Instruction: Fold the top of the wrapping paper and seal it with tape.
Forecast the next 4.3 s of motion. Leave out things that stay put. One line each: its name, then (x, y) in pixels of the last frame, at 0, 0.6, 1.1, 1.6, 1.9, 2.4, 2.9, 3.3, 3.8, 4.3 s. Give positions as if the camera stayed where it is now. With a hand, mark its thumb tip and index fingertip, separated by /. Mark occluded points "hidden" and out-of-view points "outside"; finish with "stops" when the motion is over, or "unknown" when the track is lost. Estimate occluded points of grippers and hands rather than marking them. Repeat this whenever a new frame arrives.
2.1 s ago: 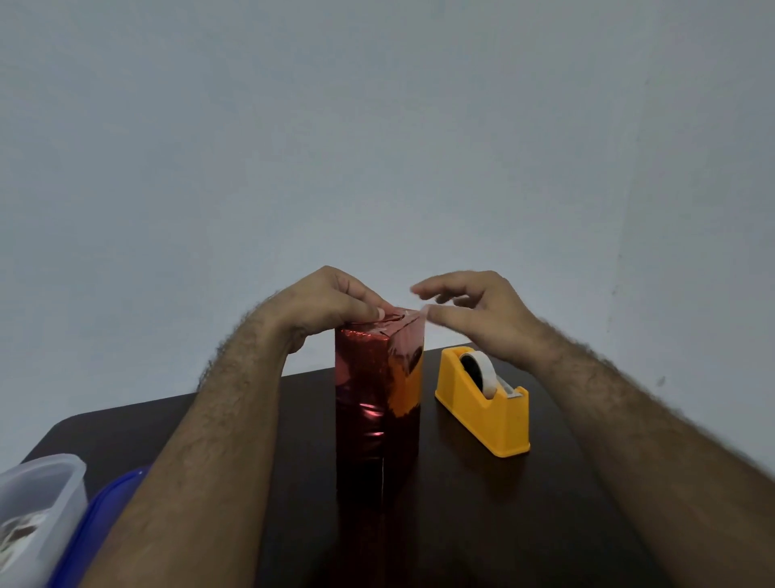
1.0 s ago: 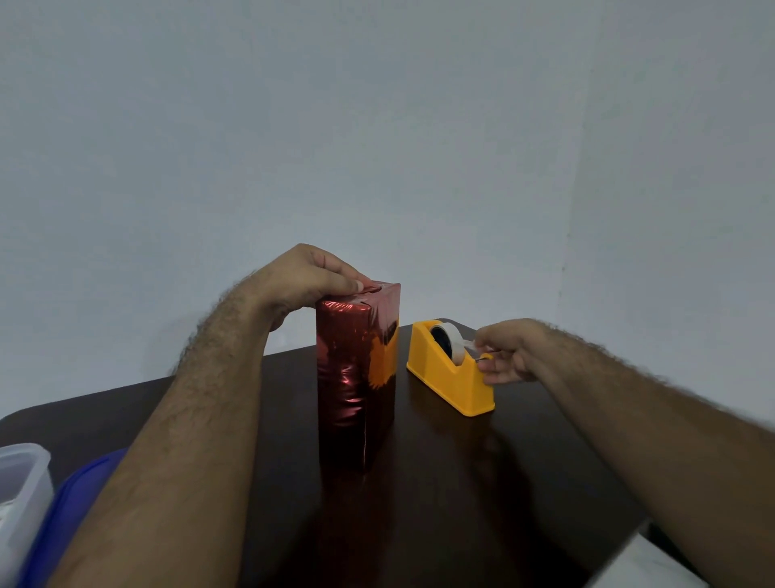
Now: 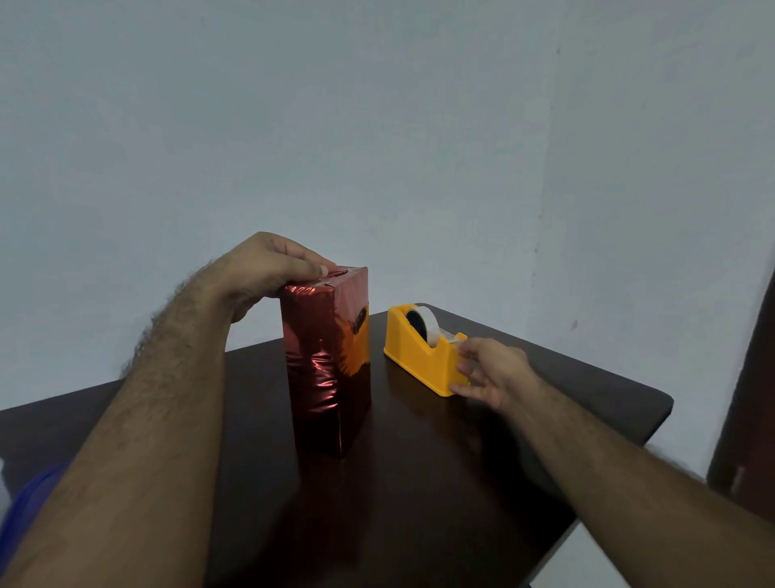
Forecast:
red foil-wrapped box: (326, 350) (329, 353) (336, 370) (342, 374) (341, 373) (344, 375) (343, 375) (341, 372) stops
piece of clear tape: (458, 342) (437, 300) (363, 239) (352, 266) (342, 271) (347, 278) (351, 278) hidden hidden hidden
left hand: (318, 277)/(327, 275) (320, 276)/(329, 276) (331, 275)/(336, 274) (326, 277)/(324, 272) (322, 279)/(321, 266) (331, 276)/(326, 274) (337, 271)/(334, 271) (323, 276)/(329, 276) stops
right hand: (454, 353)/(467, 350) (433, 295)/(436, 295) (370, 236)/(367, 233) (360, 261)/(364, 256) (355, 271)/(360, 260) (358, 269)/(359, 267) (351, 262)/(383, 250) (369, 255)/(378, 284) (339, 263)/(348, 290) (332, 281)/(333, 295)

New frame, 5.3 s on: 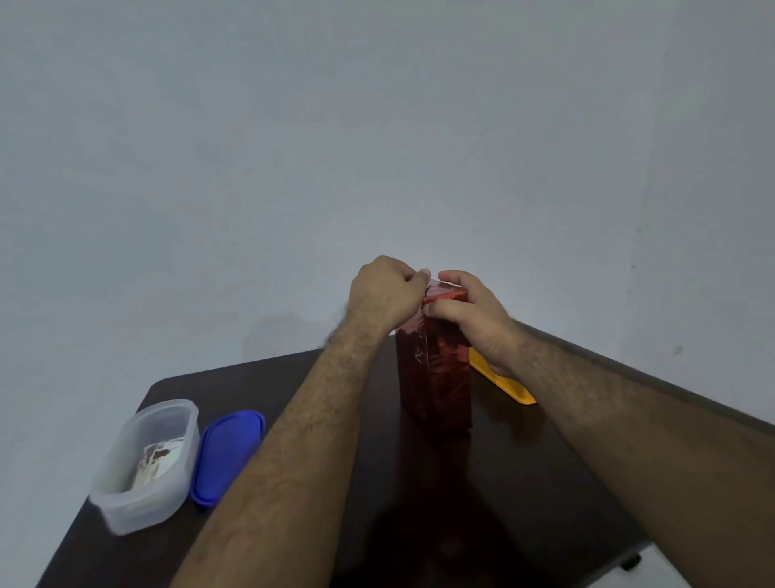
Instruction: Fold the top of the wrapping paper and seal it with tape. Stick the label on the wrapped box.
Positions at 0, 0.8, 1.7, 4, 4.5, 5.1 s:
red foil-wrapped box: (435, 361) (435, 369) (436, 414) (437, 406) stops
clear plastic container: (148, 467) (148, 467) (148, 467) (145, 484) (152, 487) (117, 485)
left hand: (426, 267)/(418, 295) (404, 295)/(415, 301) (394, 362)/(408, 361) (212, 474)/(149, 410) (205, 474)/(114, 391) (172, 397)/(118, 365)
right hand: (423, 309)/(433, 275) (417, 307)/(424, 282) (423, 370)/(439, 367) (159, 454)/(153, 448) unknown

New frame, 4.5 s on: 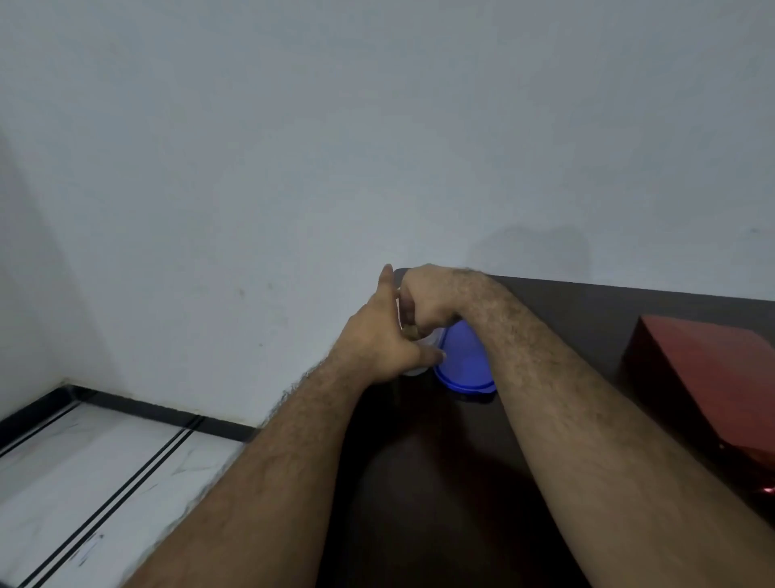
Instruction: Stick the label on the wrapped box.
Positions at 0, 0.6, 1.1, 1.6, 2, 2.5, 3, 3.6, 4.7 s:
clear plastic container: (421, 348) (404, 326) stops
white gift label: hidden (426, 269) (499, 278) (525, 273) (516, 289) (521, 309) (526, 303) (542, 295) (578, 304)
pale yellow backing paper: hidden (420, 271) (485, 281) (507, 275) (500, 287) (509, 306) (581, 293) (528, 400) (566, 407)
left hand: (440, 357)/(384, 261) (435, 278)/(396, 236) (476, 292)/(471, 301) (509, 301)/(505, 297) (507, 313)/(509, 286) (515, 315)/(500, 263) (487, 313)/(464, 271) (492, 307)/(464, 267) (578, 333)/(545, 338)

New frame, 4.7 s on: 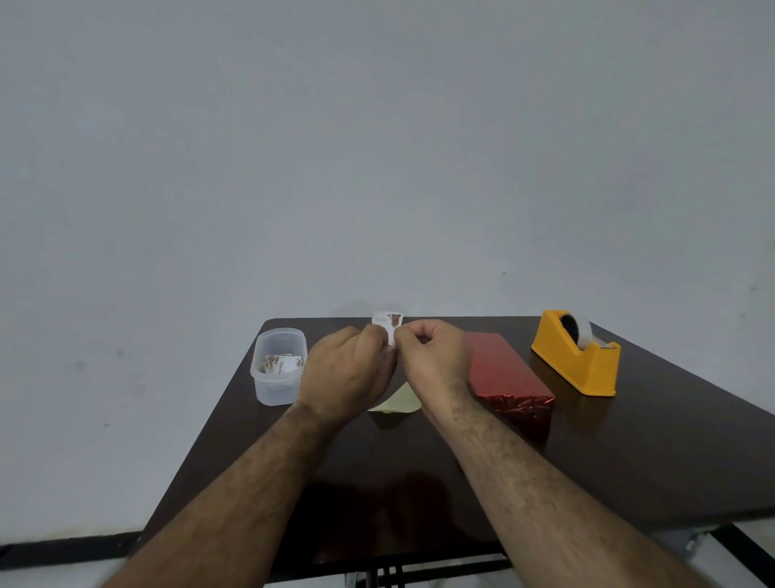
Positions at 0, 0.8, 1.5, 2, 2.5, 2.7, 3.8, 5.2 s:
clear plastic container: (279, 366) (279, 366) (279, 366) (279, 366) (279, 366) (279, 366) (279, 366) (309, 377)
blue oval lid: (343, 373) (343, 373) (343, 373) (343, 373) (343, 373) (343, 373) (343, 373) (303, 336)
white gift label: (387, 325) (458, 309) (474, 333) (476, 340) (477, 342) (474, 342) hidden (472, 342)
left hand: (389, 343)/(370, 350) (427, 317)/(428, 327) (451, 331)/(444, 337) (449, 337)/(443, 342) (449, 339)/(449, 337) (463, 337)/(463, 336) (395, 316)/(403, 307) (273, 337)/(277, 333)
right hand: (401, 335)/(396, 340) (491, 313)/(490, 323) (492, 333)/(497, 337) (496, 339)/(503, 342) (494, 338)/(497, 334) (481, 338)/(479, 339) (450, 322)/(444, 324) (321, 346)/(316, 329)

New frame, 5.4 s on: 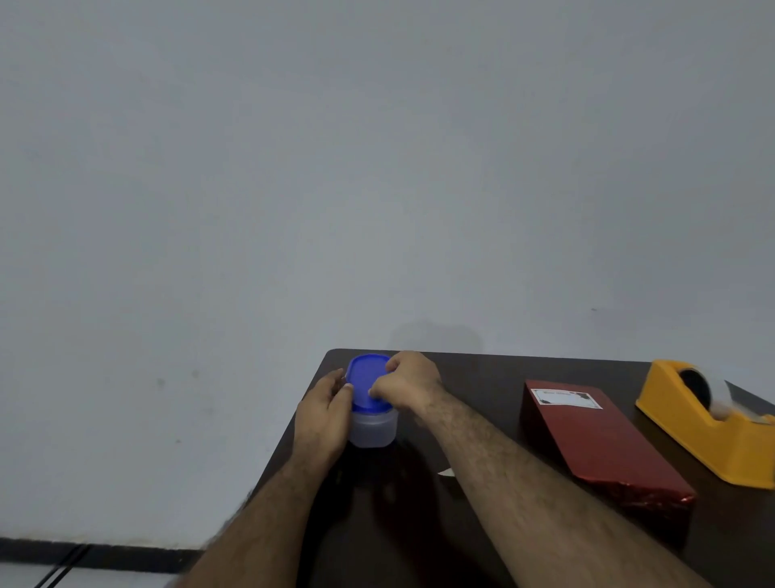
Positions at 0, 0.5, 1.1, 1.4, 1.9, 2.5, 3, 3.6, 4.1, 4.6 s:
clear plastic container: (372, 422) (377, 432) (375, 436) (374, 437) (371, 440) (373, 433) (369, 423) (359, 395) (374, 395) (356, 384)
blue oval lid: (369, 383) (376, 392) (375, 396) (374, 397) (373, 399) (375, 395) (373, 389) (362, 363) (383, 351) (357, 362)
left hand: (346, 389)/(345, 374) (365, 406)/(357, 370) (366, 398)/(354, 366) (357, 392)/(355, 365) (394, 383)/(363, 366) (354, 385)/(352, 365) (344, 366)/(345, 385) (338, 366)/(332, 378) (369, 337)/(365, 338) (557, 417)/(546, 426)
right hand: (379, 394)/(388, 379) (387, 382)/(388, 384) (386, 395)/(376, 384) (388, 392)/(378, 365) (391, 382)/(379, 366) (395, 378)/(400, 363) (399, 384)/(402, 406) (376, 361)/(379, 374) (419, 350)/(423, 355) (619, 418)/(626, 418)

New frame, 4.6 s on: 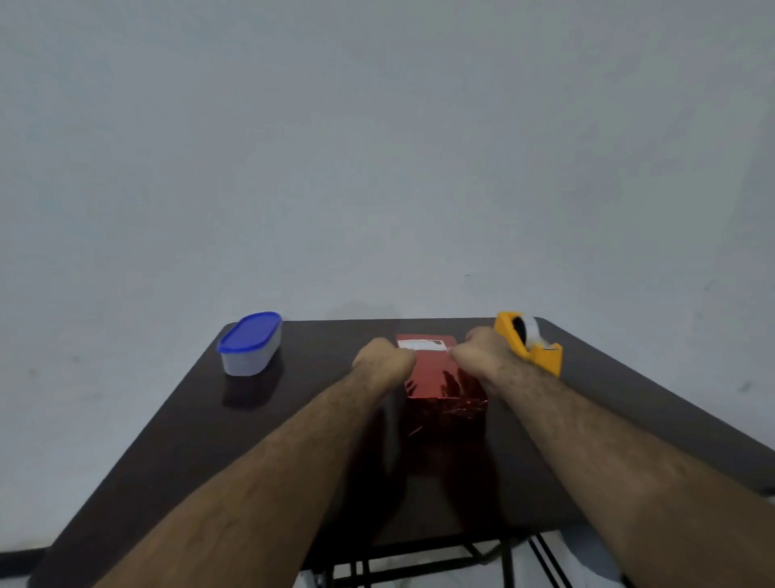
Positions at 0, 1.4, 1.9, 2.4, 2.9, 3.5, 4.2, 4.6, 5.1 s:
red foil-wrapped box: (441, 386) (405, 337) stops
yellow tape dispenser: (529, 342) (529, 342) (520, 354) (550, 342) stops
pale yellow backing paper: (337, 408) (337, 408) (337, 408) (337, 408) (337, 408) (402, 375) (403, 382) (481, 339) (536, 285)
left hand: (407, 358)/(400, 367) (446, 306)/(447, 296) (510, 356)/(521, 352) (538, 353)/(549, 345) (533, 360)/(544, 361) (379, 387)/(372, 380) (399, 397)/(405, 389) (477, 361)/(488, 343) (535, 280)/(538, 277)
right hand: (456, 355)/(463, 356) (488, 327)/(487, 317) (531, 364)/(548, 368) (561, 352)/(579, 350) (570, 361)/(600, 347) (415, 378)/(412, 369) (408, 402)/(402, 381) (488, 350)/(491, 328) (550, 283)/(545, 268)

